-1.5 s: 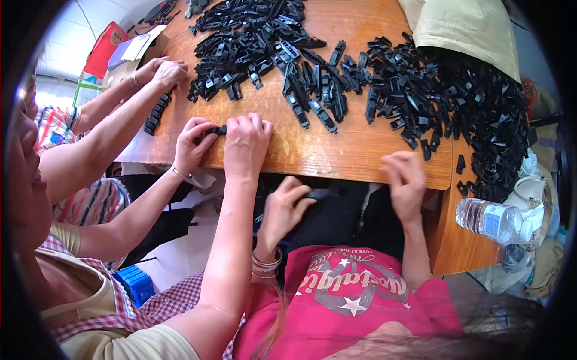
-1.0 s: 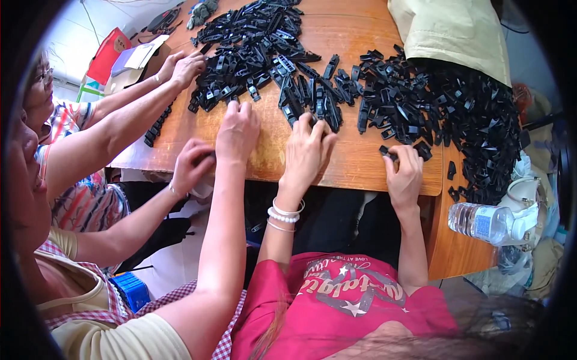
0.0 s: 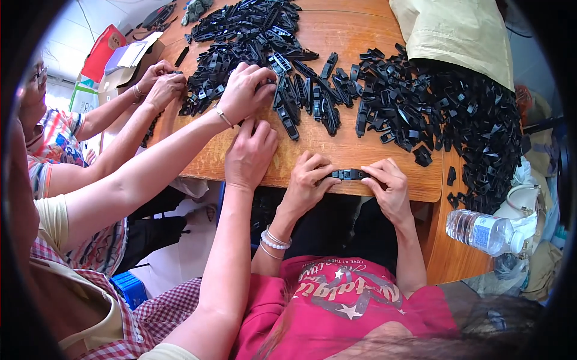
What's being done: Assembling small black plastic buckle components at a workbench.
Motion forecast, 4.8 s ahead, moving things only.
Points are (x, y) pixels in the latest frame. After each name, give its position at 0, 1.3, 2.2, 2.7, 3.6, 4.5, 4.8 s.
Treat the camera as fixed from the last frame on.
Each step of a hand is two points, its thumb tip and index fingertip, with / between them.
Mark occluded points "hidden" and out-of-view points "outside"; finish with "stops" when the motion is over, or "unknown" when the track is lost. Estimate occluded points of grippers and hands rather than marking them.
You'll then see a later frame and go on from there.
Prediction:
small black buckle cap: hidden (367, 164) (355, 162) hidden hidden hidden hidden
long black buckle base: hidden hidden hidden hidden (356, 166) (309, 171) hidden
small black buckle cap: hidden hidden hidden (394, 146) (363, 166) (313, 172) hidden
long black buckle base: hidden hidden hidden hidden (336, 132) (336, 132) (331, 152)
left hand: (338, 181)/(337, 169) (342, 167)/(344, 158) (342, 167)/(342, 159) (320, 176)/(320, 165) (352, 172)/(354, 159) (292, 167)/(302, 165) (347, 151)/(316, 163)
right hand: (362, 181)/(361, 169) (373, 170)/(373, 157) (365, 165)/(361, 156) (396, 153)/(399, 149) (369, 173)/(368, 161) (385, 163)/(390, 153) (384, 162)/(390, 152)

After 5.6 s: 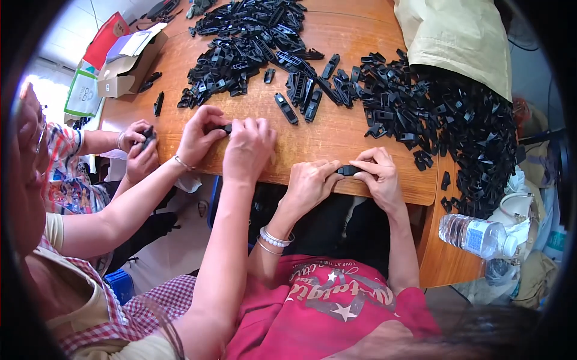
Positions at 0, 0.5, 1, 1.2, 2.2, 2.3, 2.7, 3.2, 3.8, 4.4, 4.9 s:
long black buckle base: (313, 105) (313, 105) (341, 151) (359, 169) hidden hidden hidden hidden hidden hidden hidden
small black buckle cap: hidden (377, 129) (379, 164) (371, 172) hidden hidden hidden hidden hidden hidden hidden
long black buckle base: hidden hidden (331, 91) (331, 91) (332, 100) (344, 118) (357, 151) (356, 151) hidden hidden hidden
small black buckle cap: hidden hidden hidden hidden (379, 138) (390, 144) (376, 150) (367, 153) hidden hidden hidden
long black buckle base: hidden hidden hidden hidden (339, 94) (339, 94) (339, 94) (339, 94) (339, 94) (340, 122) (341, 157)
small black buckle cap: hidden hidden hidden hidden hidden hidden hidden hidden hidden (355, 109) (355, 155)
left hand: (340, 178)/(341, 168) (322, 178)/(322, 170) (335, 159)/(344, 148) (350, 172)/(353, 159) (327, 101)/(329, 96) (341, 123)/(340, 119) (347, 151)/(346, 139) (348, 152)/(346, 143) (257, 129)/(248, 129) (332, 122)/(335, 109) (332, 162)/(333, 150)
right hand: (355, 178)/(353, 164) (383, 134)/(385, 130) (380, 169)/(384, 161) (370, 179)/(374, 166) (376, 143)/(379, 128) (399, 145)/(388, 134) (374, 156)/(375, 140) (369, 159)/(371, 147) (369, 130)/(373, 123) (355, 118)/(359, 108) (364, 157)/(355, 148)

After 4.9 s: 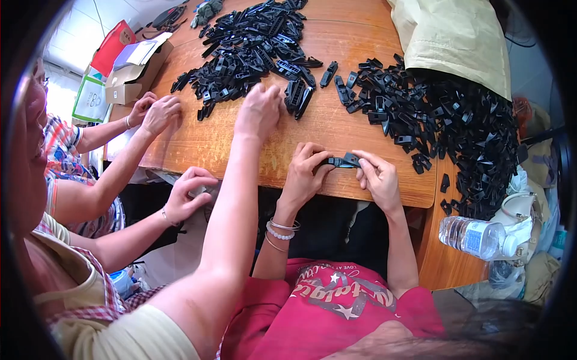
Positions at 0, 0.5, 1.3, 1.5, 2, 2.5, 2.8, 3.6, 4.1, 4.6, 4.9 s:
long black buckle base: (343, 92) (343, 92) (347, 85) (350, 135) (353, 161) (289, 211) hidden hidden hidden hidden hidden
small black buckle cap: hidden hidden (360, 135) (369, 158) (366, 161) hidden hidden hidden hidden hidden hidden
long black buckle base: hidden (305, 103) (305, 103) (305, 103) (305, 103) (305, 103) (305, 103) (327, 148) (326, 148) hidden hidden
small black buckle cap: hidden hidden hidden (346, 101) (346, 101) (346, 101) (340, 107) (341, 143) (333, 147) hidden hidden
left hand: (330, 166)/(331, 155) (330, 168)/(332, 157) (332, 92)/(342, 81) (340, 137)/(340, 132) (341, 166)/(344, 156) (287, 217)/(286, 208) (324, 213)/(331, 205) (316, 153)/(314, 142) (320, 153)/(321, 143) (308, 209)/(307, 210) (360, 29)/(347, 16)
right hand: (361, 161)/(352, 153) (358, 169)/(356, 156) (358, 139)/(362, 129) (373, 165)/(377, 156) (372, 166)/(371, 154) (351, 137)/(349, 129) (342, 109)/(342, 105) (348, 150)/(349, 139) (341, 153)/(337, 140) (339, 110)/(336, 103) (325, 113)/(328, 89)

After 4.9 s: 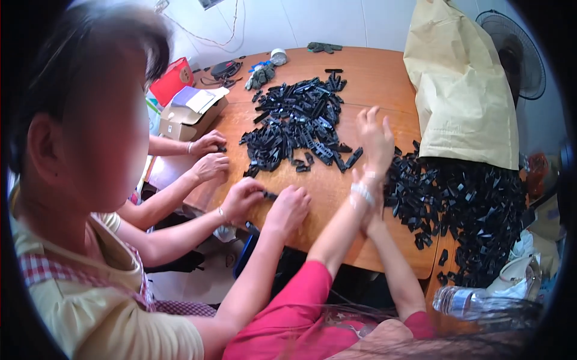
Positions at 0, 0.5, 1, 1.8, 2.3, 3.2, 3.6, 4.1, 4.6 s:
bunch of black buckle bases: (332, 85) (330, 85) (335, 102) (340, 164) (341, 170) stops
long black buckle base: hidden hidden hidden hidden hidden (344, 237) (365, 247) stops
small black buckle cap: hidden hidden hidden hidden hidden (378, 235) (373, 250) (367, 248) (367, 249)
long black buckle base: hidden hidden hidden (345, 213) (338, 218) (330, 219) stops
left hand: (386, 120)/(376, 107) (343, 81)/(337, 65) (348, 103)/(342, 91) (362, 169)/(359, 153) (350, 221)/(349, 211) (341, 247)/(334, 236) (356, 248)/(359, 237) (355, 249)/(356, 240) (357, 250)/(357, 241)
right hand: (351, 192)/(355, 171) (346, 209)/(346, 182) (350, 208)/(350, 180) (361, 188)/(364, 175) (386, 204)/(384, 191) (377, 241)/(382, 233) (374, 255)/(379, 243) (371, 255)/(372, 245) (372, 253)/(374, 244)

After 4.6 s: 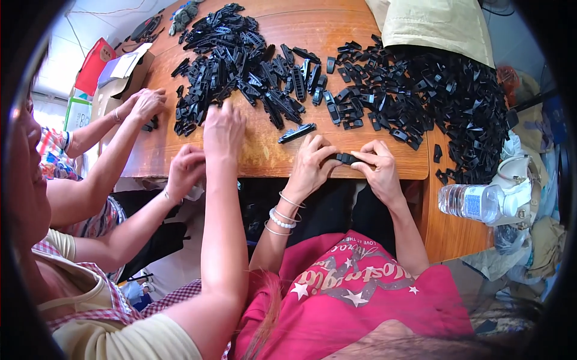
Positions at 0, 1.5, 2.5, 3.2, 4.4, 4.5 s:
long black buckle base: (297, 133) (313, 174) hidden hidden hidden hidden
long black buckle base: (332, 107) (332, 107) (333, 153) (325, 159) hidden hidden
small black buckle cap: hidden hidden (347, 150) (331, 160) hidden hidden
left hand: (338, 162)/(335, 152) (307, 183)/(305, 171) (319, 160)/(319, 149) (306, 155)/(306, 156) (322, 136)/(323, 134) (314, 140)/(309, 133)
right hand: (355, 162)/(355, 151) (329, 172)/(323, 162) (351, 157)/(348, 141) (343, 154)/(340, 143) (352, 148)/(355, 138) (358, 148)/(360, 138)

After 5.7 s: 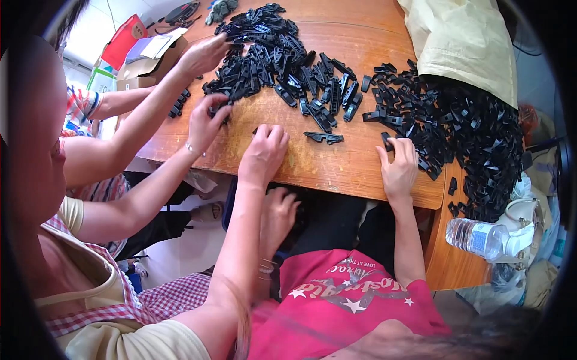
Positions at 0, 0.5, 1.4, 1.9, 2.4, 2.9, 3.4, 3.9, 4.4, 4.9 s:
long black buckle base: (324, 138) (340, 158) (329, 154) (324, 155) (322, 194) (322, 194) hidden hidden hidden hidden
small black buckle cap: (387, 141) (373, 161) (335, 153) hidden hidden hidden hidden hidden hidden hidden
long black buckle base: hidden hidden hidden (319, 118) (343, 160) (341, 156) (301, 202) hidden hidden hidden
small black buckle cap: hidden hidden (370, 117) (368, 143) (357, 158) (351, 154) hidden hidden hidden hidden
long black buckle base: hidden hidden hidden hidden (333, 114) (333, 114) (333, 114) (333, 111) (348, 162) (334, 156)
small black buckle cap: hidden hidden hidden hidden hidden hidden hidden (365, 128) (360, 161) (337, 159)
left hand: (314, 204)/(314, 197) (333, 167)/(334, 154) (320, 148)/(317, 156) (324, 128)/(312, 128) (331, 168)/(330, 157) (331, 165)/(330, 153) (295, 207)/(290, 199) (343, 116)/(326, 111) (337, 168)/(337, 157) (322, 132)/(324, 146)
right hand: (381, 148)/(388, 145) (375, 168)/(379, 157) (377, 129)/(376, 114) (369, 151)/(372, 141) (360, 164)/(358, 153) (356, 159)/(353, 148) (360, 161)/(356, 158) (365, 136)/(368, 122) (364, 169)/(362, 156) (371, 135)/(379, 118)

